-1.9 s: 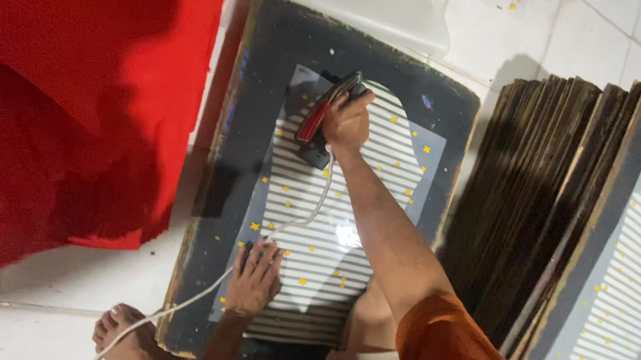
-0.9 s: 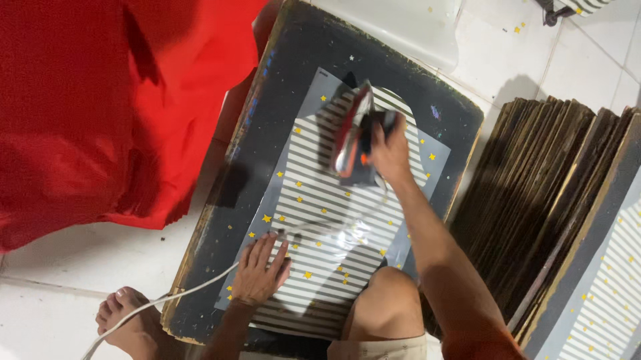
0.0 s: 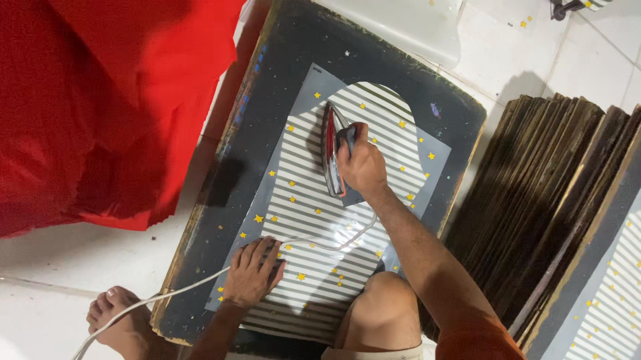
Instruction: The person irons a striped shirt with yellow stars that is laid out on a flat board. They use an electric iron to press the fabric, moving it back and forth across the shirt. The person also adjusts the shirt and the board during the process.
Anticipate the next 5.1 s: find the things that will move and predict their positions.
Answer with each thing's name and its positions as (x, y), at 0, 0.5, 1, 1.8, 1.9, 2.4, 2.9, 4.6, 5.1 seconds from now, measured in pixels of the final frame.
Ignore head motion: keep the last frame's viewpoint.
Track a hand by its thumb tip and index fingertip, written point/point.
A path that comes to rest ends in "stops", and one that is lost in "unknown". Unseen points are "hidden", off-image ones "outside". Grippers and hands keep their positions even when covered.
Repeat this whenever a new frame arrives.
red and chrome electric iron: (339, 155) (312, 181) (290, 172) (299, 167) (307, 167) (343, 195) (344, 195) (363, 218) (397, 226)
left hand: (286, 266)/(279, 246) (282, 271)/(269, 271) (276, 267)/(264, 276) (278, 246)/(270, 214) (281, 246)/(272, 215) (284, 244)/(273, 214) (297, 238)/(289, 207) (135, 286)/(117, 313) unknown
right hand: (344, 148)/(352, 136) (310, 180)/(324, 160) (293, 161)/(305, 155) (296, 155)/(304, 152) (296, 159)/(304, 153) (338, 196)/(345, 186) (339, 197)/(345, 186) (355, 225)/(362, 212) (391, 226)/(396, 217)

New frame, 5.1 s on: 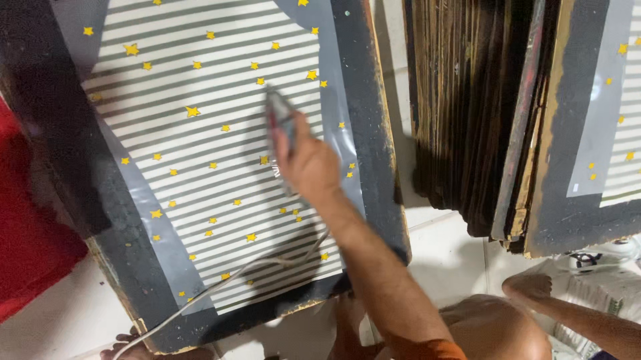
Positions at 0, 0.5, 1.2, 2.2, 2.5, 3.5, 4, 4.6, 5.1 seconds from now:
red and chrome electric iron: (285, 135) (300, 135) (295, 192) (316, 203) (335, 228) (322, 262) (308, 272) (262, 271) (247, 249)
right hand: (272, 142)/(282, 124) (293, 130)/(303, 118) (288, 189)/(298, 173) (299, 219)/(309, 199) (322, 244)/(332, 224) (326, 261)/(334, 247) (303, 277)/(312, 255) (265, 280)/(268, 258) (245, 251)/(255, 233)

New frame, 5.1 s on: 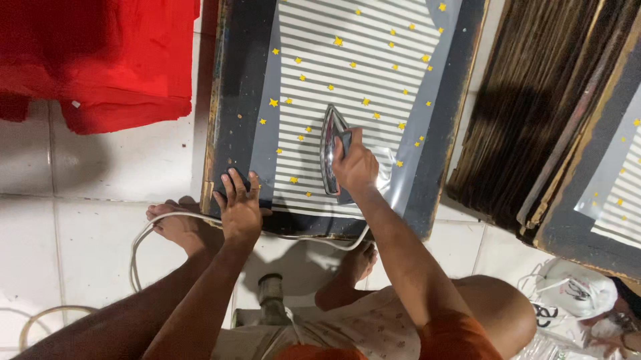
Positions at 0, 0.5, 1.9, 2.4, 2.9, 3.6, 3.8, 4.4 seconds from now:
red and chrome electric iron: (337, 150) (333, 153) (297, 159) (298, 162) (291, 94) (292, 92) (295, 94) (290, 34)
left hand: (272, 217)/(252, 178) (271, 217)/(251, 177) (270, 217)/(252, 179) (269, 217)/(251, 178) (271, 217)/(253, 178) (252, 147)/(238, 124) (257, 150)/(247, 124) (260, 150)/(249, 123)
right hand: (338, 149)/(346, 142) (334, 145)/(343, 141) (302, 153)/(314, 147) (303, 152)/(313, 148) (299, 76)/(315, 72) (300, 76)/(314, 73) (299, 78)/(311, 76) (284, 12)/(302, 14)

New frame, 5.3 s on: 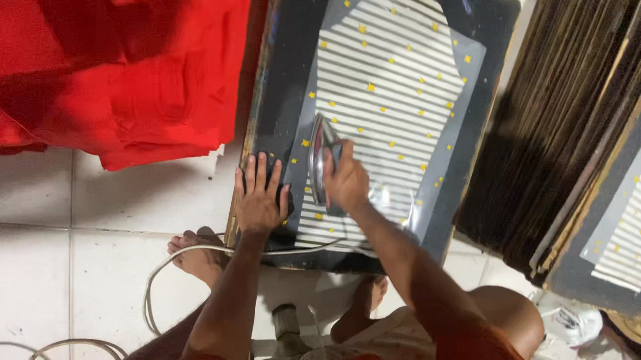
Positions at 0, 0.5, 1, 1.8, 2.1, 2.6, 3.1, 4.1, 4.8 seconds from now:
red and chrome electric iron: (325, 162) (321, 210) (316, 204) (314, 203) (314, 203) (349, 202) (351, 202) (372, 212) (387, 213)
left hand: (287, 192)/(280, 167) (279, 194)/(277, 173) (315, 284)/(302, 258) (283, 264)/(286, 242) (286, 260)/(290, 232) (281, 251)/(286, 230) (344, 212)/(337, 186) (344, 218)/(337, 192) (351, 227)/(341, 198)
right hand: (325, 161)/(335, 151) (324, 216)/(331, 204) (325, 223)/(331, 209) (323, 229)/(330, 215) (324, 232)/(331, 216) (368, 224)/(374, 213) (373, 222)/(378, 212) (394, 223)/(400, 218) (409, 222)/(417, 216)

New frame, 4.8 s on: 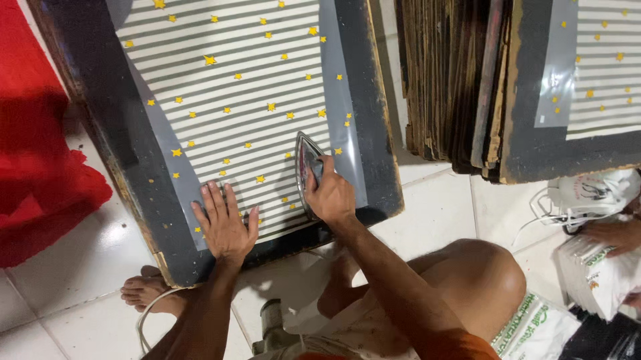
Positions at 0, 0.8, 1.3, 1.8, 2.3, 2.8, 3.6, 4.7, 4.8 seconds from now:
red and chrome electric iron: (312, 173) (312, 176) (309, 181) (117, 314) outside outside stops
black board with striped sleeve and star film: (235, 110) (235, 110) (235, 110) (235, 110) (235, 110) (250, 96) (255, 119) outside outside
left hand: (257, 212)/(228, 189) (244, 257)/(225, 235) (236, 307)/(224, 290) outside outside outside (131, 256)/(128, 248) (283, 264)/(279, 248) (214, 287)/(204, 276)
right hand: (310, 179)/(321, 167) (308, 184)/(319, 175) (298, 199)/(320, 186) outside (295, 234)/(306, 214) (370, 222)/(401, 208) (427, 213)/(428, 199) outside (626, 146)/(627, 156)

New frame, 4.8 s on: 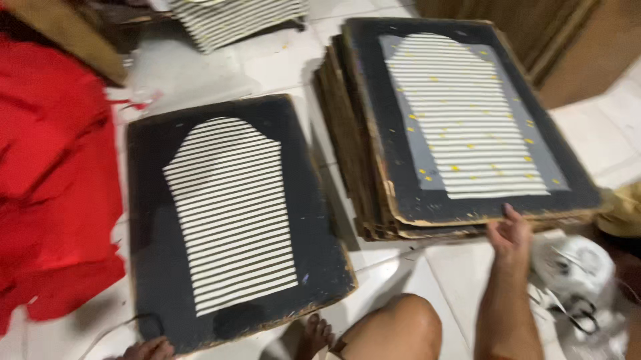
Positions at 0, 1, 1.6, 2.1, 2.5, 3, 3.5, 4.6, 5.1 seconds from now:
black board with striped sleeve and star film: (463, 118) (421, 126) stops
translucent transfer sheet with yellow stars: hidden outside outside outside outside outside hidden (41, 252) (47, 256)
left hand: (176, 342)/(173, 337) outside outside outside outside outside unknown
right hand: (503, 204)/(510, 212) outside (74, 359)/outside (76, 355)/outside (74, 359)/outside outside outside (276, 100)/(273, 94) (335, 269)/(309, 234)

